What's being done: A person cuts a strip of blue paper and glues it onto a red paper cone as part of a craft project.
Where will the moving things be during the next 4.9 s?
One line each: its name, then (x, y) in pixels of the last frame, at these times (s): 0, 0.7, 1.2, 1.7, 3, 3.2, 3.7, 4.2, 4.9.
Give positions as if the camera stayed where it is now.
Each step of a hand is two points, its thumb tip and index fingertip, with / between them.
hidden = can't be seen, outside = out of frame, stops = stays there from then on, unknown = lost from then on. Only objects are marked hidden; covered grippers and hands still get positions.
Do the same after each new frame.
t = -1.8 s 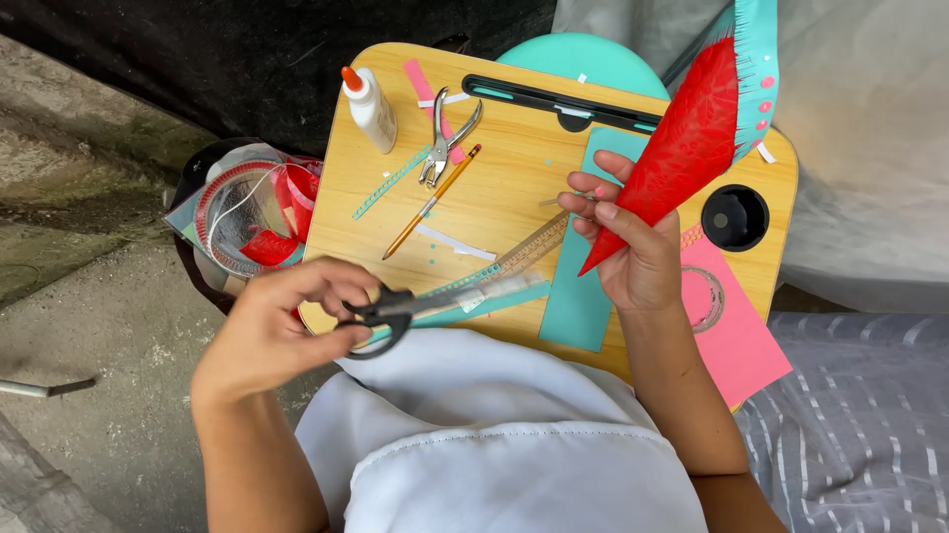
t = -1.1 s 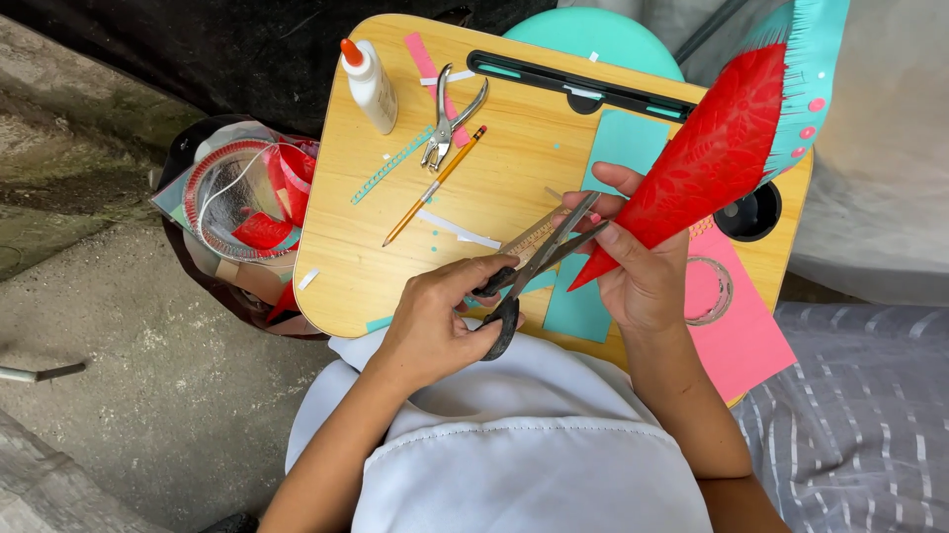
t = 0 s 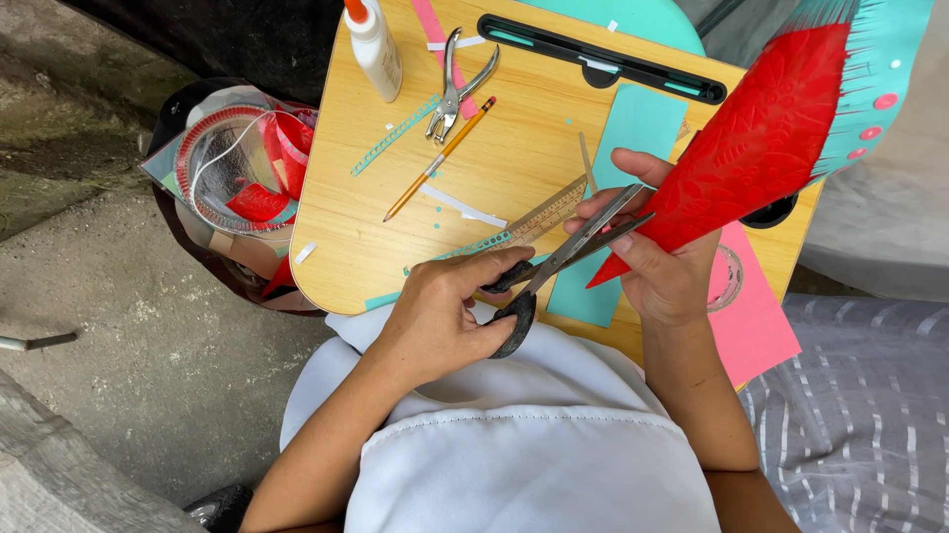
red paper cone with blue fringe: (759, 130) (743, 140) (741, 142) (740, 144) (723, 142) (726, 138) (689, 128) (685, 132) (644, 170)
black-handled scissors: (549, 266) (552, 267) (553, 265) (552, 266) (543, 269) (542, 269) (500, 214) (505, 208) (485, 230)
thin wooden stick: (590, 175) (587, 179) (587, 179) (588, 179) (597, 178) (599, 177) (583, 214) (562, 213) (469, 213)
left hand: (515, 320)/(537, 254) (519, 321)/(541, 255) (520, 321)/(542, 256) (521, 321)/(540, 256) (506, 315)/(524, 256) (504, 319)/(521, 262) (482, 245)/(466, 219) (491, 240)/(477, 233) (458, 186)/(479, 206)
right hand: (607, 239)/(627, 160) (601, 246)/(620, 164) (599, 247)/(616, 167) (598, 246)/(615, 166) (595, 248)/(625, 160) (598, 242)/(630, 151) (604, 231)/(596, 158) (617, 241)/(592, 166) (589, 288)/(552, 202)

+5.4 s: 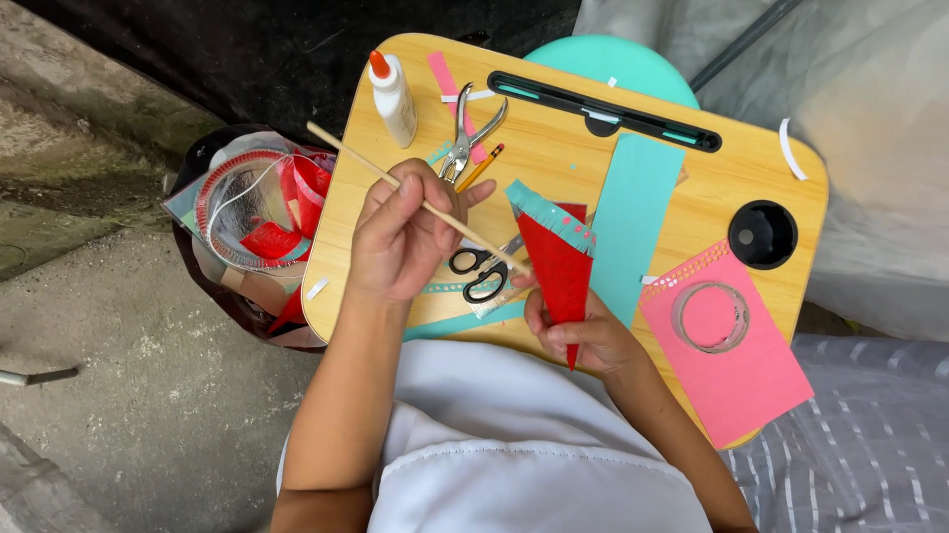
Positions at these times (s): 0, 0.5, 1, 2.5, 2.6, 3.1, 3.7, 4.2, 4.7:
red paper cone with blue fringe: (559, 264) (516, 277) (539, 299) (579, 276) (568, 282) (553, 288) (553, 287) (555, 285) (551, 277)
thin wooden stick: (418, 198) (455, 202) (469, 227) (408, 407) (424, 406) (479, 392) (489, 392) (497, 391) (505, 394)
left hand: (411, 177)/(443, 210) (472, 202)/(489, 222) (473, 217)/(494, 236) (415, 414)/(413, 399) (444, 407)/(446, 390) (517, 360)/(514, 351) (525, 358)/(524, 347) (529, 362)/(529, 351) (532, 360)/(532, 356)
right hand: (546, 342)/(518, 282) (525, 325)/(524, 260) (538, 292)/(539, 238) (576, 299)/(567, 304) (559, 304)/(579, 307) (557, 307)/(570, 287) (556, 305)/(567, 288) (573, 314)/(575, 288) (571, 294)/(568, 294)

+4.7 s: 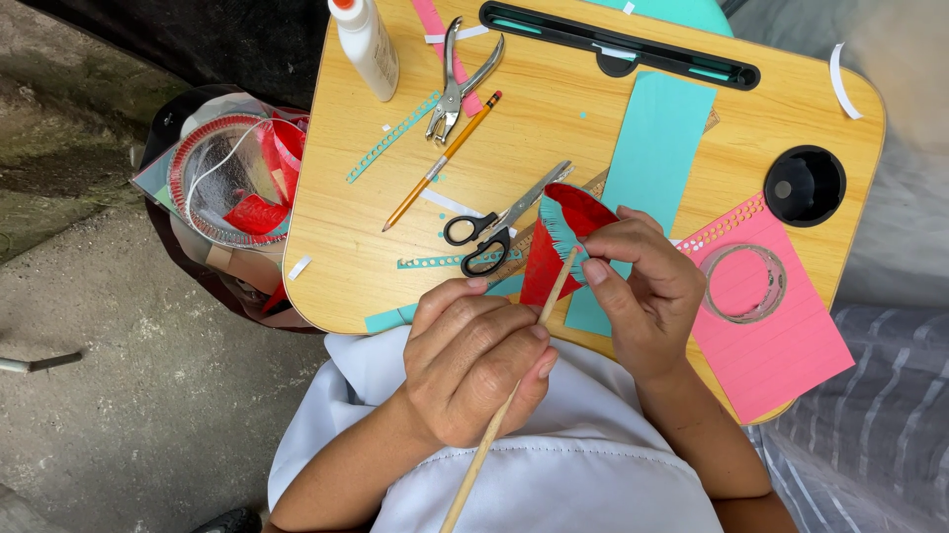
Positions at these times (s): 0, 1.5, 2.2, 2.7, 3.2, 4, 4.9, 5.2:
red paper cone with blue fringe: (564, 240) (558, 239) (561, 239) (540, 237) (537, 224) (532, 224) (548, 231) (548, 231)
thin wooden stick: (507, 397) (511, 395) (485, 391) (442, 318) (462, 316) (444, 288) (410, 250) (408, 239)
left hand: (541, 353)/(541, 345) (568, 316)/(554, 312) (553, 303)/(548, 300) (522, 255)/(526, 248) (537, 254)/(535, 252) (514, 237)/(514, 235) (478, 211)/(493, 208) (470, 204)/(485, 198)
right hand: (590, 260)/(585, 260) (582, 248)/(585, 264) (595, 242)/(581, 252) (563, 243)/(562, 218) (554, 235)/(558, 215) (563, 225)/(549, 198) (628, 187)/(609, 187) (658, 188)/(635, 197)

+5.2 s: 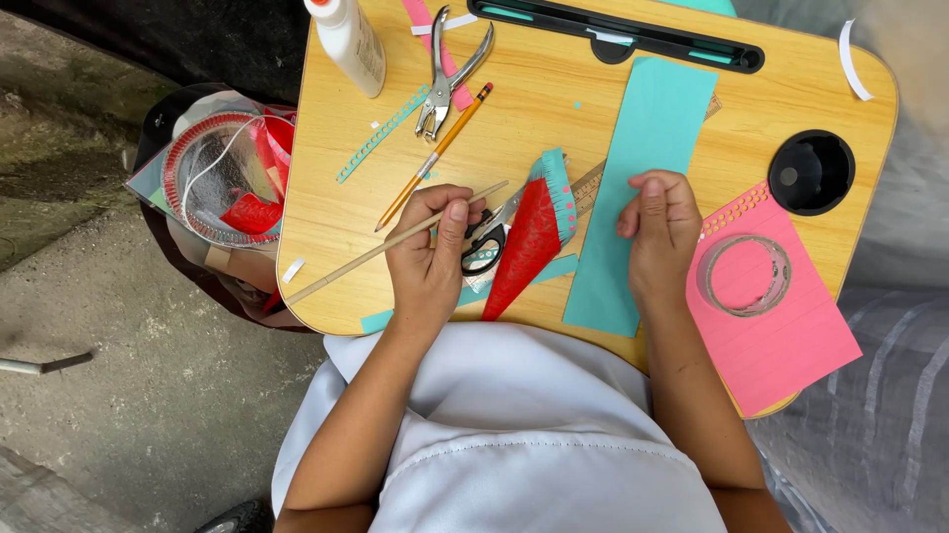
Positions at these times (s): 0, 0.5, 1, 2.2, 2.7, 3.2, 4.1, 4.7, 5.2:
thin wooden stick: (396, 241) (398, 235) (463, 249) (465, 248) (471, 246) (461, 243) (467, 252) stops
left hand: (458, 203)/(474, 196) (457, 201)/(472, 196) (524, 222)/(533, 217) (530, 228)/(534, 220) (535, 225)/(541, 221) (521, 223)/(528, 216) (536, 236)/(539, 233) stops
right hand: (656, 178)/(632, 188) (577, 204)/(592, 172) (576, 211)/(591, 169) (597, 213)/(596, 207) (578, 217)/(593, 196) (582, 217)/(594, 194) (575, 236)/(585, 190) stops

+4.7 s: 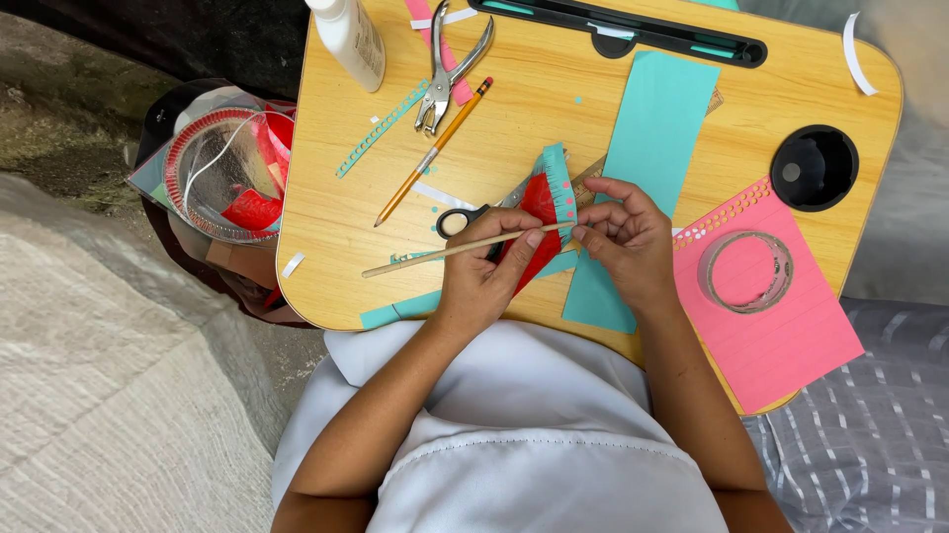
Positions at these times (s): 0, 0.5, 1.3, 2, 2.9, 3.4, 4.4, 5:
red paper cone with blue fringe: (543, 216) (543, 216) (543, 216) (543, 216) (543, 216) (543, 216) (543, 216) (571, 195)
thin wooden stick: (469, 247) (464, 246) (468, 246) (385, 225) (418, 244) (469, 243) (464, 131) (470, 136)
left hand: (534, 231)/(540, 227) (531, 228)/(535, 224) (534, 229)/(537, 226) (456, 200)/(465, 203) (480, 206)/(483, 198) (534, 205)/(536, 198) (470, 203)/(452, 193) (534, 242)/(500, 197)
right hand: (574, 233)/(588, 183) (577, 234)/(587, 186) (576, 232)/(587, 185) (604, 202)/(605, 209) (599, 191)/(598, 166) (590, 199)/(567, 184) (557, 253)/(601, 159) (565, 228)/(652, 99)

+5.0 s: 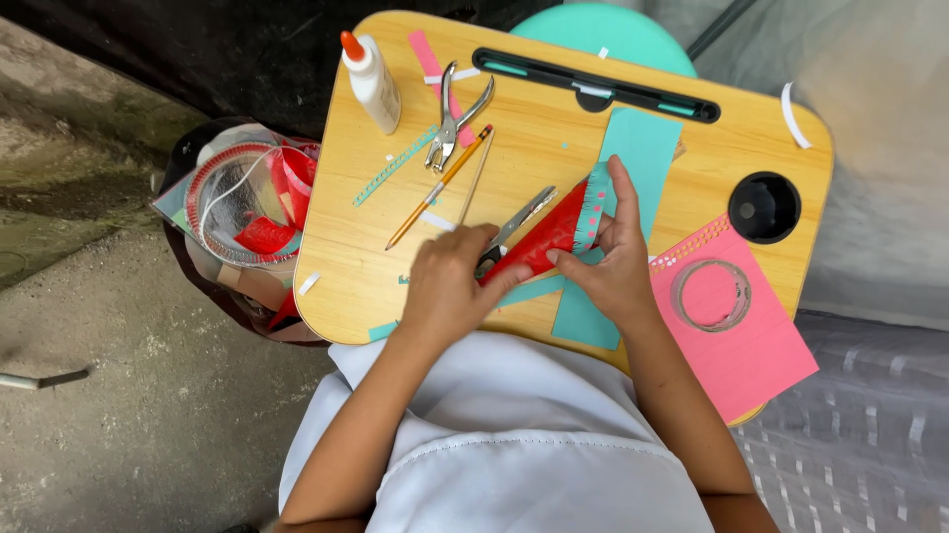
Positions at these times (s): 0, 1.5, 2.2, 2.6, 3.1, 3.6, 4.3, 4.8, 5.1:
red paper cone with blue fringe: (552, 231) (555, 196) (551, 196) (560, 201) (553, 202) (555, 206) (554, 206) (548, 198) (549, 197)
left hand: (524, 270)/(496, 233) (509, 257)/(497, 211) (508, 259)/(497, 211) (512, 259)/(498, 211) (541, 282)/(533, 241) (538, 278)/(522, 232) (538, 277)/(518, 230) (537, 277)/(531, 244) (538, 275)/(531, 243)
right hand: (548, 259)/(615, 161) (602, 220)/(608, 213) (698, 191)/(651, 227) (614, 213)/(602, 207) (617, 221)/(604, 213) (617, 216)/(606, 214) (618, 216)/(608, 213) (668, 207)/(647, 204) (639, 201)/(642, 193)

